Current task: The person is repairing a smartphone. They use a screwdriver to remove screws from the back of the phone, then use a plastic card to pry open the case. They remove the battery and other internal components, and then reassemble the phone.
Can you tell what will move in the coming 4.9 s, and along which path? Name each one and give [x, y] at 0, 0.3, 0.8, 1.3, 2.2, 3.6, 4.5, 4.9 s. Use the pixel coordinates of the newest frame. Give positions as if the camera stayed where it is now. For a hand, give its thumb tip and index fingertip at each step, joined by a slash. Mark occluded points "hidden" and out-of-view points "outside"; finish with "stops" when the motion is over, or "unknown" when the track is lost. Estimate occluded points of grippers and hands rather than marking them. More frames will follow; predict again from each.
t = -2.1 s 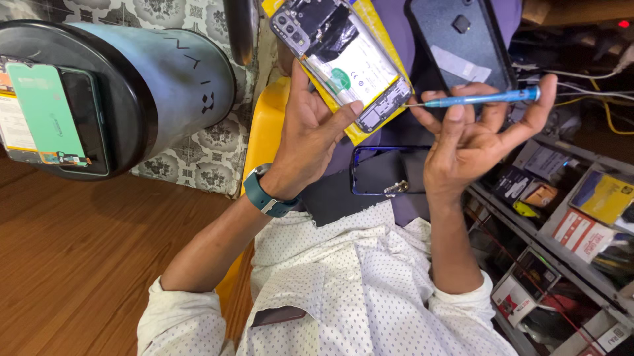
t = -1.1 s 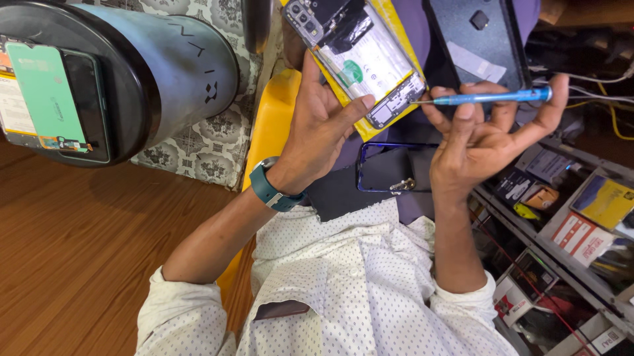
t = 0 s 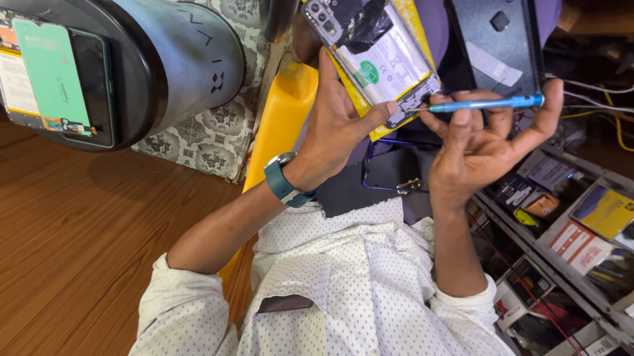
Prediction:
opened smartphone with red and black screen film: [371, 54] [368, 57] [380, 42] [379, 44] [376, 43] [378, 40] [353, 38] [343, 29]
yellow Meetoo packet: [406, 42] [407, 42] [417, 66] stops
blue precision screwdriver: [483, 104] [507, 108] [479, 107] [479, 106] [468, 123] [436, 109] [413, 107] [495, 115]
left hand: [395, 106]/[361, 40] [402, 110]/[354, 45] [383, 91]/[339, 23] [391, 106]/[340, 30] [389, 106]/[335, 34] [390, 93]/[342, 29] [372, 98]/[334, 36] [362, 99]/[322, 34]
right hand: [464, 106]/[553, 101] [487, 107]/[586, 114] [459, 110]/[553, 105] [459, 109]/[550, 104] [447, 119]/[539, 134] [409, 106]/[462, 109] [387, 113]/[439, 96] [374, 109]/[401, 98]

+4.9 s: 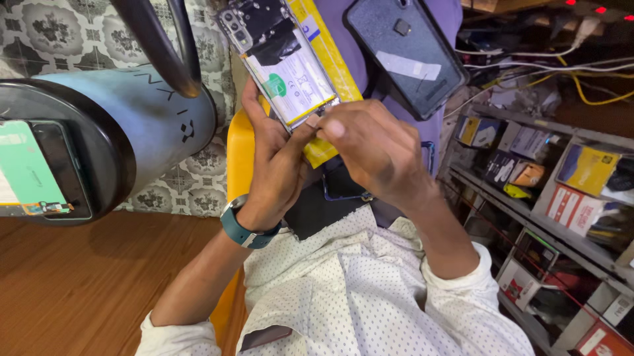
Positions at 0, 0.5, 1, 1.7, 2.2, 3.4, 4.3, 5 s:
opened smartphone with red and black screen film: [280, 61] [285, 74] [317, 96] [320, 101] [324, 96] [322, 89] stops
yellow Meetoo packet: [330, 74] [330, 74] [281, 111] [281, 116] [275, 99] stops
blue precision screwdriver: [429, 110] [528, 96] [418, 88] [448, 94] [385, 171] [432, 76] [595, 106] hidden
white tape strip: [408, 66] [408, 66] [408, 66] [408, 66] [408, 66] [421, 79] [568, 82] hidden
phone in black case: [406, 47] [406, 47] [406, 47] [406, 47] [406, 47] [401, 52] [402, 60] [402, 60]
left hand: [314, 119]/[264, 70] [318, 135]/[268, 78] [296, 148]/[272, 106] [300, 156]/[240, 80] [335, 181]/[328, 161] [340, 151]/[335, 139] [360, 150]/[360, 144] [345, 93]/[358, 86]
right hand: [322, 128]/[331, 116] [465, 90]/[511, 79] [415, 98]/[423, 86] [413, 108]/[419, 93] [358, 163]/[385, 144] [413, 84]/[430, 75] [550, 94]/[576, 82] outside

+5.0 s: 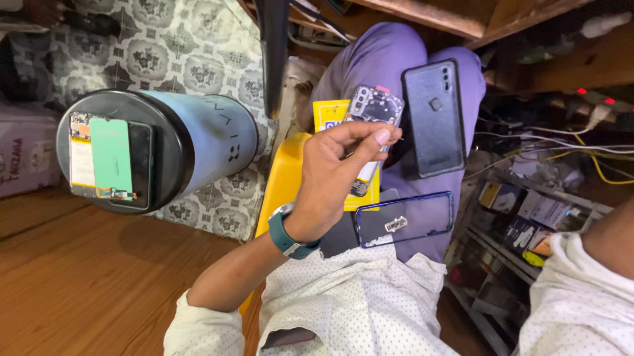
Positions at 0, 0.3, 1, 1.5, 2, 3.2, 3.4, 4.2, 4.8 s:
opened smartphone with red and black screen film: [374, 115] [374, 115] [374, 115] [374, 115] [374, 115] [378, 127] [372, 127] [349, 150] [373, 182]
tiny thin dark strip: [401, 139] [404, 143] [405, 153] [406, 158] [402, 158] hidden hidden [359, 175] [392, 173]
left hand: [382, 135]/[392, 132] [383, 141]/[394, 135] [396, 162]/[397, 153] [384, 154]/[399, 158] [391, 156]/[390, 153] [400, 154]/[364, 108] [383, 152]/[356, 93] [313, 139]/[339, 115] [367, 155]/[376, 139]
right hand: [559, 71]/[576, 56] [541, 97]/[557, 79] [414, 158]/[417, 151] [415, 158]/[416, 155] [414, 156]/[412, 149] [434, 157]/[435, 151] [439, 154]/[440, 150] [374, 177]/[373, 169] [400, 176]/[404, 168]

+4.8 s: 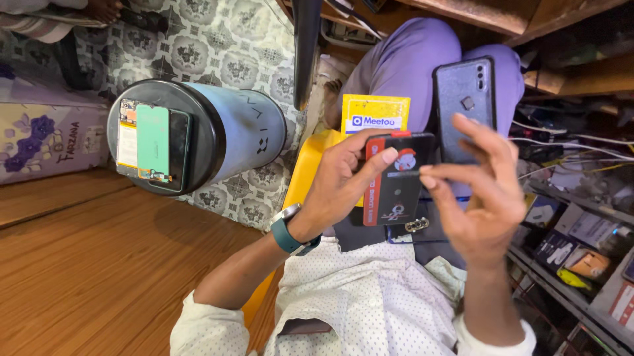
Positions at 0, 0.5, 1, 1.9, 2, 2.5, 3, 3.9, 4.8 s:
opened smartphone with red and black screen film: [396, 178] [393, 189] [395, 191] [392, 189] [391, 190] [394, 200] [391, 199] stops
tiny thin dark strip: [417, 172] hidden hidden hidden hidden hidden hidden [406, 154] hidden
left hand: [392, 153]/[403, 138] [398, 173]/[405, 149] [399, 173]/[406, 146] [390, 161]/[402, 145] [391, 156]/[402, 148] [398, 165]/[410, 153] [396, 165]/[408, 155] [399, 154]/[409, 154] [398, 156]/[392, 149]
right hand: [426, 176]/[431, 168] [414, 170]/[418, 156] [409, 159]/[411, 157] [405, 171]/[404, 167] [404, 172]/[402, 166] [422, 156]/[427, 151] [417, 156]/[421, 155] [420, 160]/[420, 155] [427, 154]/[425, 147]

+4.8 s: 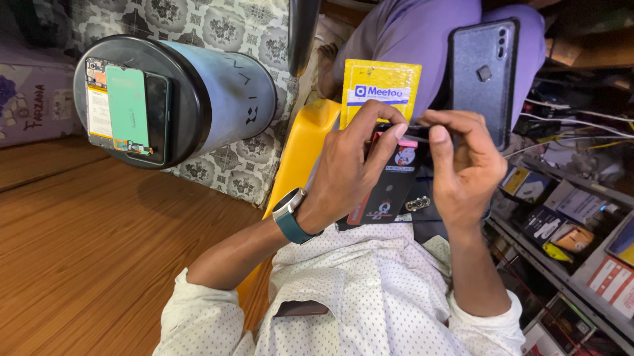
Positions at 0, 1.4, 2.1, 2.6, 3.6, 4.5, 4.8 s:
opened smartphone with red and black screen film: [388, 176] [389, 178] [379, 116] [378, 125] [379, 108] stops
tiny thin dark strip: hidden hidden hidden hidden [445, 127] [471, 139] [464, 141]
left hand: [400, 130]/[395, 122] [402, 128]/[395, 121] [376, 86]/[365, 45] [380, 96]/[365, 48] [427, 135]/[435, 121] [465, 138]/[464, 137] [455, 141]/[449, 138]
right hand: [431, 129]/[430, 120] [428, 125]/[430, 123] [475, 105]/[476, 103] [474, 109]/[468, 110] [456, 129]/[459, 125] [479, 145]/[478, 142] [473, 142]/[473, 142]

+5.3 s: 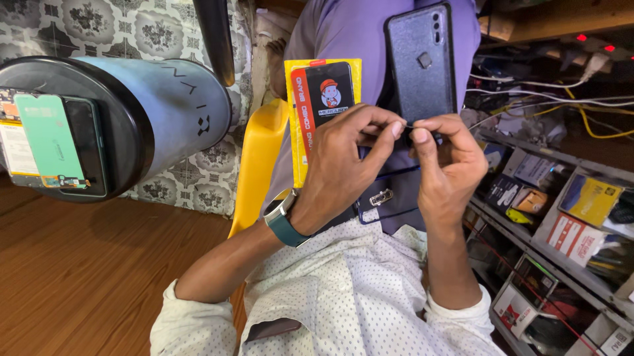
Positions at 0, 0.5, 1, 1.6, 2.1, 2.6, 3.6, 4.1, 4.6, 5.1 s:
opened smartphone with red and black screen film: [323, 111] [323, 111] [323, 111] [323, 111] [323, 111] [323, 111] [323, 111] [323, 111] [323, 111] [334, 123]
tiny thin dark strip: [409, 127] [406, 129] [396, 130] [398, 131] [397, 137] [400, 134] [405, 135] [400, 130] [397, 126] [381, 101]
left hand: [400, 125]/[396, 122] [400, 132]/[401, 126] [389, 135]/[389, 129] [389, 140]/[390, 132] [390, 144]/[389, 138] [381, 132]/[391, 135] [389, 134]/[393, 125] [385, 130]/[386, 122] [370, 112]/[377, 107] [333, 106]/[317, 83]
right hand: [418, 129]/[419, 127] [412, 131]/[415, 129] [402, 133]/[406, 126] [416, 129]/[410, 119] [407, 134]/[406, 132] [416, 130]/[413, 129] [424, 130]/[418, 128] [405, 132]/[416, 125] [411, 125]/[418, 128] [390, 100]/[397, 95]

